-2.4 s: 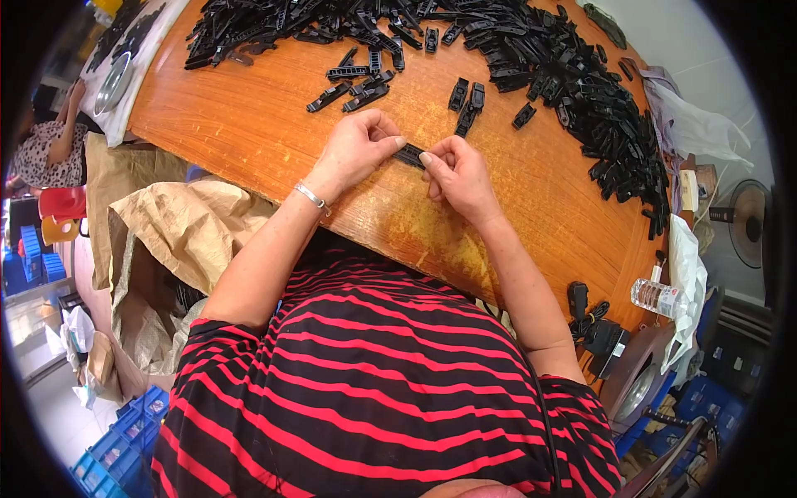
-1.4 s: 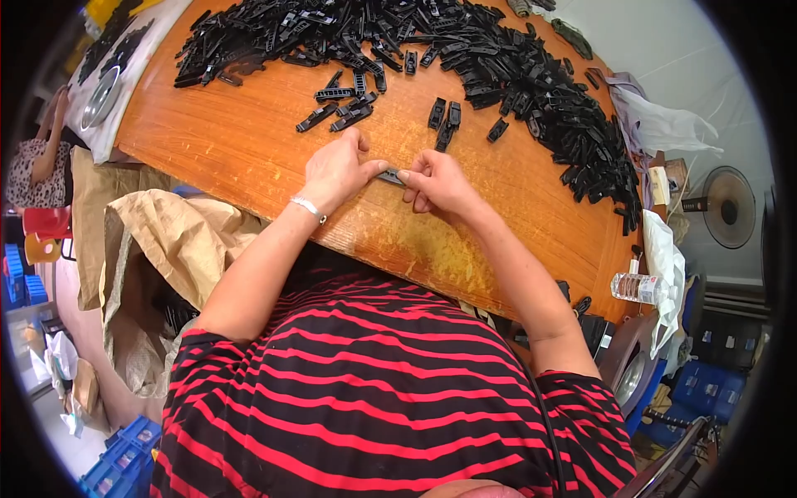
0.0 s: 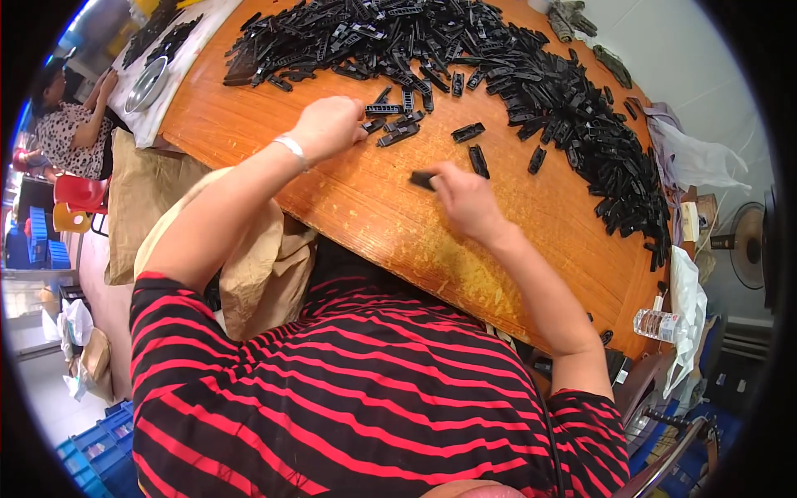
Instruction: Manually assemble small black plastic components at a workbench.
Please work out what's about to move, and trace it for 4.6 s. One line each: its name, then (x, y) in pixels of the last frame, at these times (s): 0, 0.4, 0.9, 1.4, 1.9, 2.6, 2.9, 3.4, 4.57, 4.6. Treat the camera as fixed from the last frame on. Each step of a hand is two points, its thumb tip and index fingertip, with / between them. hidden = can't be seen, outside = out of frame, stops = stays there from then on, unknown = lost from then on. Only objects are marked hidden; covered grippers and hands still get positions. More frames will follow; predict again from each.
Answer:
black plastic clip base: (425, 181) (413, 193) (421, 196) (415, 197) (414, 199) (387, 197) (200, 263) hidden hidden hidden
black plastic clip lever: (371, 127) (374, 134) (423, 173) (417, 189) (416, 193) (386, 188) (200, 256) hidden hidden hidden
black plastic clip base: (478, 161) (478, 161) (478, 161) (478, 161) (478, 161) (478, 161) (474, 158) (422, 187) (407, 198) (406, 198)
black plastic clip lever: (398, 136) (398, 136) (398, 136) (398, 136) (398, 136) (398, 136) (398, 136) (400, 137) (409, 191) (408, 190)
left hand: (361, 131)/(352, 121) (370, 136)/(363, 130) (419, 176)/(415, 166) (412, 181)/(401, 181) (409, 191)/(391, 183) (369, 202)/(361, 200) (186, 269)/(182, 254) (381, 137)/(373, 128) (404, 178)/(397, 179) (404, 178)/(396, 179)
right hand: (435, 180)/(433, 174) (425, 181)/(429, 180) (444, 169)/(440, 174) (426, 184)/(437, 189) (424, 195)/(441, 199) (465, 177)/(466, 183) (479, 167)/(494, 160) (429, 195)/(436, 184) (423, 192)/(431, 195) (422, 193)/(430, 195)

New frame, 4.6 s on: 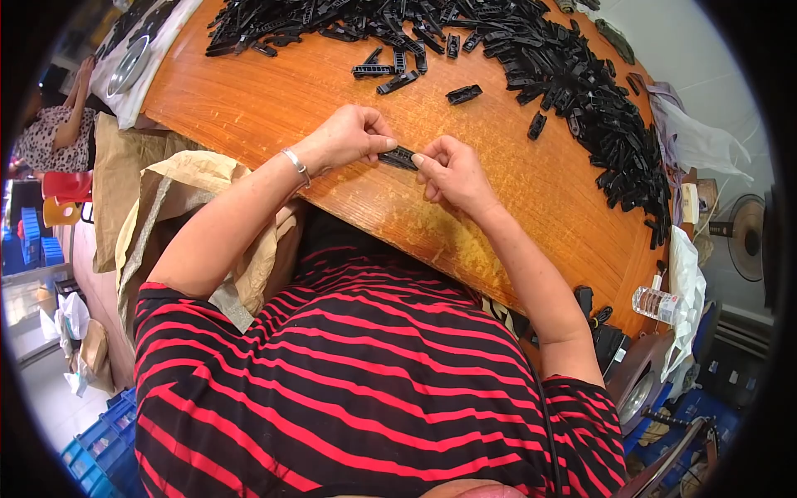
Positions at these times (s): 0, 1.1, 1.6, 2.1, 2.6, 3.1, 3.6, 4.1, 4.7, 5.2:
black plastic clip base: (397, 162) (397, 163) (408, 158) (162, 208) hidden hidden hidden hidden hidden hidden
black plastic clip lever: (400, 154) (397, 157) (407, 150) (160, 198) hidden hidden hidden hidden hidden hidden
black plastic clip base: (463, 95) (463, 95) (463, 95) (463, 95) (441, 112) (403, 152) (412, 153) (411, 154) (411, 156) (278, 161)
black plastic clip lever: (397, 83) (397, 83) (397, 83) (397, 83) (397, 83) (419, 89) (418, 126) (412, 147) (412, 148) (283, 147)
left hand: (395, 141)/(386, 143) (387, 151)/(372, 145) (395, 154)/(385, 151) (154, 215)/(160, 198) (350, 96)/(340, 86) (409, 96)/(396, 88) (407, 120)/(404, 112) (402, 140)/(388, 141) (402, 145)/(380, 140) (267, 169)/(265, 154)
right hand: (414, 156)/(423, 159) (409, 158)/(427, 159) (426, 160)/(436, 157) (472, 114)/(477, 105) (442, 122)/(448, 109) (413, 142)/(422, 129) (433, 127)/(435, 138) (424, 145)/(435, 152) (421, 147)/(436, 149) (511, 136)/(520, 139)

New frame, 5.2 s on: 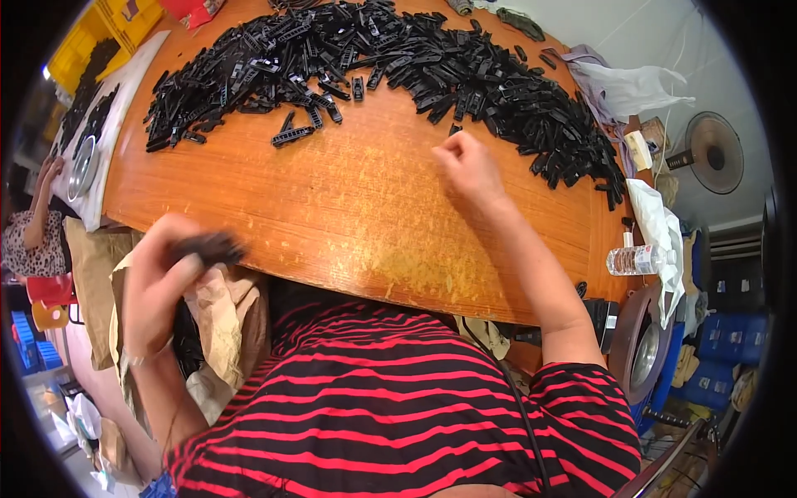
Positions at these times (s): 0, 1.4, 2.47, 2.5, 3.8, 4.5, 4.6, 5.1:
black plastic clip base: (455, 131) (306, 183) (320, 189) (320, 190) (333, 199) (177, 322) (180, 343) hidden
black plastic clip lever: (293, 136) (306, 141) (324, 180) (324, 182) (335, 191) (175, 315) (177, 337) hidden
left hand: (205, 264)/(202, 250) (318, 148)/(300, 148) (316, 171)/(304, 177) (315, 171)/(303, 177) (325, 191)/(318, 196) (174, 325)/(171, 310) (172, 351)/(169, 337) (154, 247)/(153, 248)
right hand: (425, 155)/(436, 154) (309, 172)/(319, 143) (333, 177)/(342, 180) (333, 178)/(342, 180) (348, 186)/(354, 181) (379, 170)/(381, 158) (411, 130)/(409, 120) (407, 118)/(393, 99)

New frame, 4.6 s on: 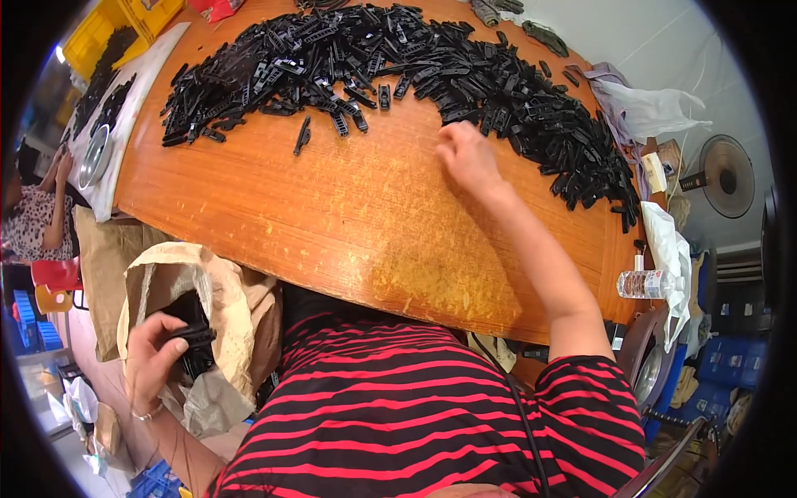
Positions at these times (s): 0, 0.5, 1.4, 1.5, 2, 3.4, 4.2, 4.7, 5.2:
black plastic clip lever: (301, 136) (301, 136) (316, 148) (319, 152) (334, 155) (359, 207) (174, 336) hidden hidden
black plastic clip base: hidden (416, 136) (349, 204) (346, 207) (344, 210) (355, 215) (177, 341) hidden hidden
black plastic clip base: (340, 124) (340, 124) (340, 124) (340, 124) (340, 124) (340, 124) (341, 165) (337, 192) (348, 194)
left hand: (184, 345)/(182, 330) (178, 242)/(175, 242) (305, 159)/(297, 152) (306, 163)/(298, 155) (348, 168)/(338, 175) (350, 201)/(329, 199) (158, 331)/(151, 329) (294, 144)/(292, 135) (348, 134)/(346, 123)
right hand: (440, 147)/(439, 136) (437, 133)/(425, 113) (350, 212)/(356, 192) (346, 213)/(353, 192) (343, 179)/(344, 159) (369, 207)/(386, 201) (354, 160)/(351, 153) (346, 187)/(349, 182) (364, 179)/(366, 165)

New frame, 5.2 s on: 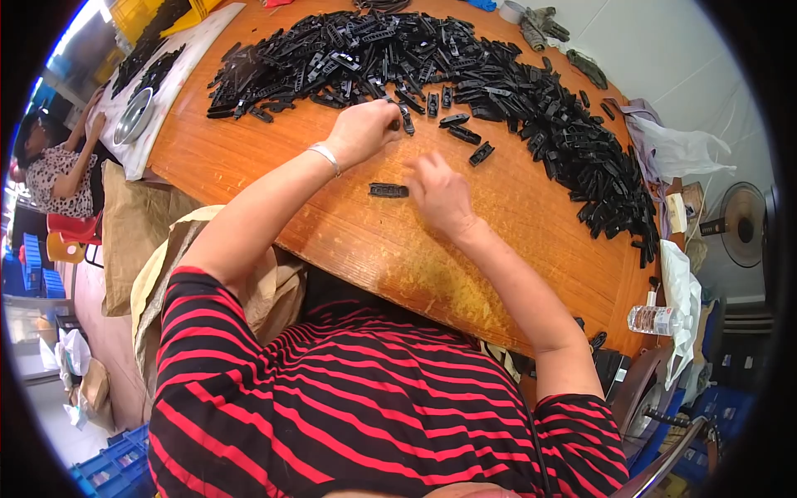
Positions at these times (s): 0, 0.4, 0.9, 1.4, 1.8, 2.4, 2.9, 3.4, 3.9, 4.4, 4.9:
black plastic clip base: (389, 190) (389, 190) (389, 190) (390, 194) (391, 194) (235, 215) hidden hidden hidden hidden hidden
black plastic clip lever: (394, 121) (397, 169) (392, 181) (393, 187) (391, 189) (232, 206) hidden hidden hidden hidden hidden
black plastic clip base: (481, 153) (481, 153) (481, 153) (481, 153) (481, 153) (478, 162) (446, 164) (420, 170) (401, 181) stops
black plastic clip lever: hidden hidden hidden hidden hidden (370, 107) (370, 107) (363, 105) (376, 139) (396, 170) (399, 177)
black plastic clip base: (464, 134) (464, 134) (464, 134) (464, 134) (464, 134) (464, 134) (463, 145) (460, 154) stops
left hand: (395, 134)/(394, 123) (391, 150)/(381, 158) (385, 174)/(374, 177) (385, 181)/(370, 183) (383, 187)/(363, 184) (221, 204)/(238, 207) (204, 209)/(202, 210) (356, 109)/(367, 103) (388, 128)/(372, 126) (396, 149)/(386, 152) (398, 165)/(386, 166)
right hand: (406, 179)/(410, 165) (409, 162)/(411, 162) (400, 174)/(410, 178) (399, 184)/(413, 183) (397, 185)/(415, 184) (477, 156)/(478, 151) (450, 172)/(456, 157) (420, 177)/(433, 168) (399, 184)/(411, 165) (411, 165)/(409, 174) (406, 177)/(417, 183)

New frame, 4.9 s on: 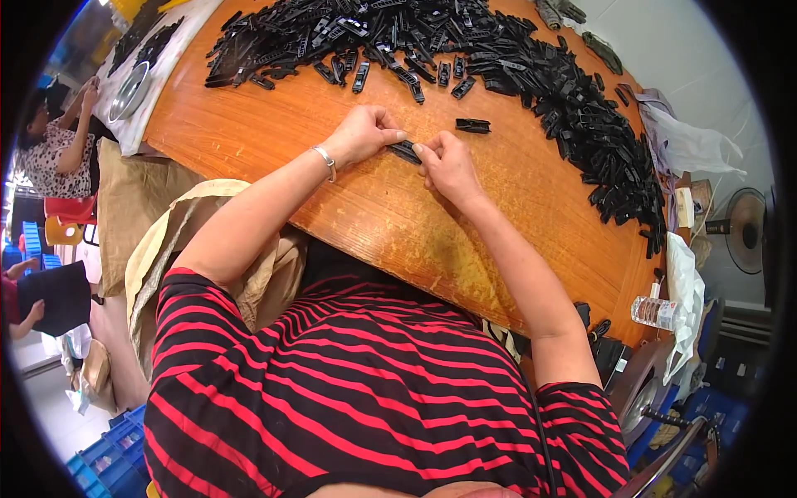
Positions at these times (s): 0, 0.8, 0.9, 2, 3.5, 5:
black plastic clip base: (402, 153) (374, 173) (365, 177) hidden hidden hidden
black plastic clip lever: (406, 147) (375, 168) (367, 172) hidden hidden hidden
black plastic clip base: (472, 126) (472, 126) (472, 126) (449, 131) (407, 170) (404, 173)
black plastic clip lever: (360, 77) (360, 77) (360, 77) (370, 76) (349, 106) (349, 106)
left hand: (405, 134)/(393, 135) (366, 156)/(346, 150) (349, 161)/(327, 156) (374, 93)/(368, 65) (402, 146)/(397, 149) (392, 161)/(376, 160)
right hand: (413, 146)/(425, 154) (420, 152)/(433, 151) (428, 149)/(439, 149) (449, 136)/(455, 123) (422, 168)/(421, 166) (415, 163)/(429, 161)

